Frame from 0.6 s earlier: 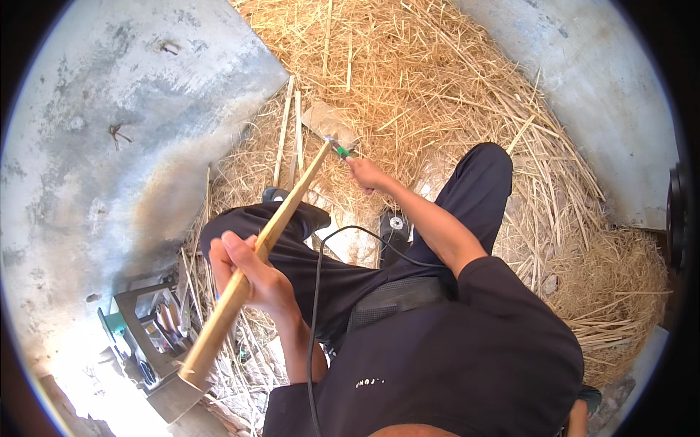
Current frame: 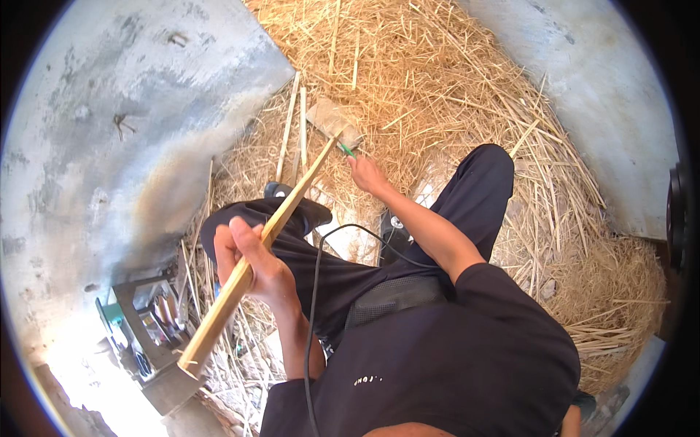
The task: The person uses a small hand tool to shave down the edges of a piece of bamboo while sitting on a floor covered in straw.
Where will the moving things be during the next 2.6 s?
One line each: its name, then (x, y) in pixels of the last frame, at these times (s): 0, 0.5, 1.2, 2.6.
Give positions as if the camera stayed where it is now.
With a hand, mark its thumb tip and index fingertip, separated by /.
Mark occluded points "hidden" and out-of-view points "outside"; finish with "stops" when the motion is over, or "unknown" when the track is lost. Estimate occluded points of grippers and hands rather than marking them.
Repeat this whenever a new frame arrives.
long split bamboo strip: (269, 235) (270, 228) (264, 240) (286, 242)
green-handled knife: (343, 149) (384, 168) (301, 212) (340, 180)
left hand: (235, 222)/(255, 239) (230, 217)/(251, 240) (236, 222)/(255, 239) (263, 227)/(278, 245)
right hand: (350, 156)/(356, 162) (386, 171)/(387, 181) (334, 219)/(350, 227) (353, 188)/(365, 203)

